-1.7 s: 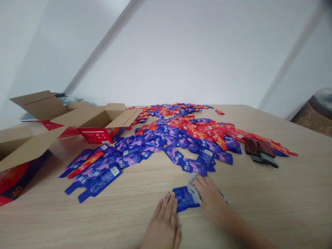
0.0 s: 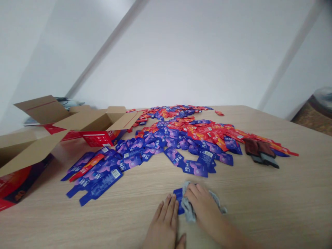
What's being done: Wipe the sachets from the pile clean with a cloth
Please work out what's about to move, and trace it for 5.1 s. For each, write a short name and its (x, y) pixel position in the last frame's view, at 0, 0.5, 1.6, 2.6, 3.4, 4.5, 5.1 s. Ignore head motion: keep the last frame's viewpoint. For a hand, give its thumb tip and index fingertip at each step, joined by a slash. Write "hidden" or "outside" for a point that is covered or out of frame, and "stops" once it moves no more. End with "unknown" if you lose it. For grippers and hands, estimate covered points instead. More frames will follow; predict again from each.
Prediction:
grey cloth: (193, 203) (185, 202) (195, 190) (195, 201) (205, 190) (196, 210) (200, 199)
blue sachet: (182, 200) (177, 197) (186, 198) (185, 200) (191, 199) (183, 201) (187, 198)
left hand: (179, 236)/(179, 205) (179, 234)/(180, 205) (179, 228)/(180, 204) (178, 230)/(181, 204) (178, 229)/(182, 203) (185, 229)/(182, 204) (183, 228)/(181, 202)
right hand: (195, 204)/(183, 199) (188, 201)/(180, 199) (201, 193)/(189, 188) (199, 201)/(188, 196) (209, 195)/(198, 188) (194, 216)/(188, 210) (203, 202)/(193, 195)

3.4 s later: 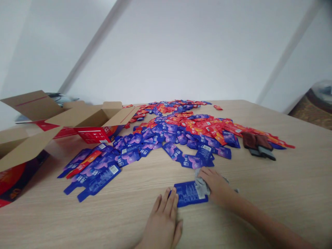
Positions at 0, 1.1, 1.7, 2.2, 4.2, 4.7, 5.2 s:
grey cloth: (203, 184) (194, 203) (198, 192) (192, 192) (190, 155) (200, 160) (172, 177)
blue sachet: (190, 193) (182, 194) (186, 192) (181, 198) hidden hidden hidden
red sachet: hidden hidden hidden hidden hidden (179, 179) (169, 191)
left hand: (177, 221)/(180, 197) (183, 221)/(181, 198) (182, 220)/(180, 196) (184, 203)/(182, 186) unknown
right hand: (208, 188)/(197, 181) (193, 208)/(186, 203) (202, 195)/(192, 188) (191, 195)/(185, 188) (193, 158)/(187, 152) (202, 162)/(195, 156) (175, 182)/(168, 174)

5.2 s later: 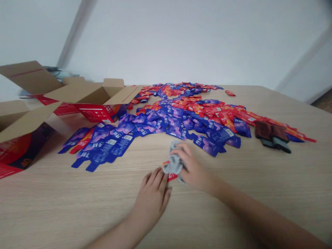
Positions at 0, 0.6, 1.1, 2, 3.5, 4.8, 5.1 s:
grey cloth: (175, 160) (188, 159) (190, 162) (182, 167) (194, 161) (187, 167) (201, 170)
red sachet: (171, 173) (178, 169) (178, 170) (173, 171) (179, 170) hidden (177, 169)
left hand: (168, 190)/(170, 175) (168, 194)/(169, 173) (167, 195)/(168, 173) (167, 194)/(169, 173) (169, 197)/(169, 174) stops
right hand: (178, 166)/(172, 157) (191, 161)/(183, 153) (196, 162)/(183, 157) (179, 168)/(175, 160) (190, 159)/(185, 158) (171, 174)/(167, 172) (191, 172)/(184, 169)

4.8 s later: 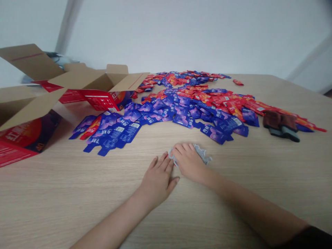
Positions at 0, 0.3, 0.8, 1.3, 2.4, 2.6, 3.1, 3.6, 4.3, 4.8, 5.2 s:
grey cloth: (195, 153) (208, 156) (191, 148) (207, 145) (208, 148) (206, 141) (215, 147) (206, 148) (210, 148) (197, 153) (196, 142)
red sachet: hidden (184, 154) (182, 157) (191, 156) (190, 153) (190, 154) (190, 154) (188, 154) (189, 154) (180, 159) (186, 155)
right hand: (178, 158)/(174, 157) (197, 158)/(190, 155) (186, 150)/(181, 147) (200, 143)/(196, 142) (202, 148)/(198, 146) (200, 142)/(196, 141) (207, 146)/(202, 144) (199, 148)/(194, 145) (204, 147)/(197, 145) (187, 155)/(183, 153) (191, 144)/(187, 143)

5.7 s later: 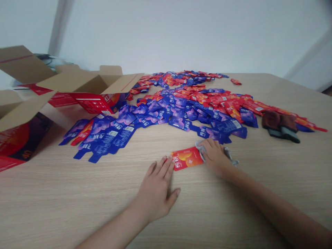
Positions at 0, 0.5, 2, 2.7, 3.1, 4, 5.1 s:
grey cloth: (209, 151) (203, 157) (198, 152) (201, 153) (203, 149) (193, 158) (203, 154)
red sachet: (187, 158) (184, 159) (182, 160) (185, 162) (189, 161) (178, 168) (186, 161)
right hand: (203, 151)/(197, 147) (196, 160)/(189, 155) (190, 157)/(185, 151) (193, 156)/(188, 151) (196, 148)/(192, 145) (185, 160)/(176, 156) (202, 158)/(195, 151)

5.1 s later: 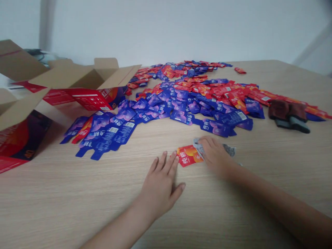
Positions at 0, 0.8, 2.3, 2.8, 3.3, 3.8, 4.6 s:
grey cloth: (206, 148) (207, 147) (212, 150) (215, 144) (222, 147) (205, 150) (212, 149)
red sachet: (189, 155) (190, 155) (191, 152) (190, 144) (198, 150) (192, 159) (197, 158)
left hand: (183, 185)/(180, 158) (182, 185)/(179, 158) (181, 180)/(180, 158) (187, 155)/(182, 145) (188, 163)/(194, 155) (182, 184)/(183, 162) (182, 182)/(184, 160)
right hand: (206, 152)/(198, 145) (206, 150)/(198, 142) (211, 153)/(202, 147) (210, 144)/(205, 139) (216, 145)/(213, 140) (200, 154)/(195, 148) (210, 149)/(203, 144)

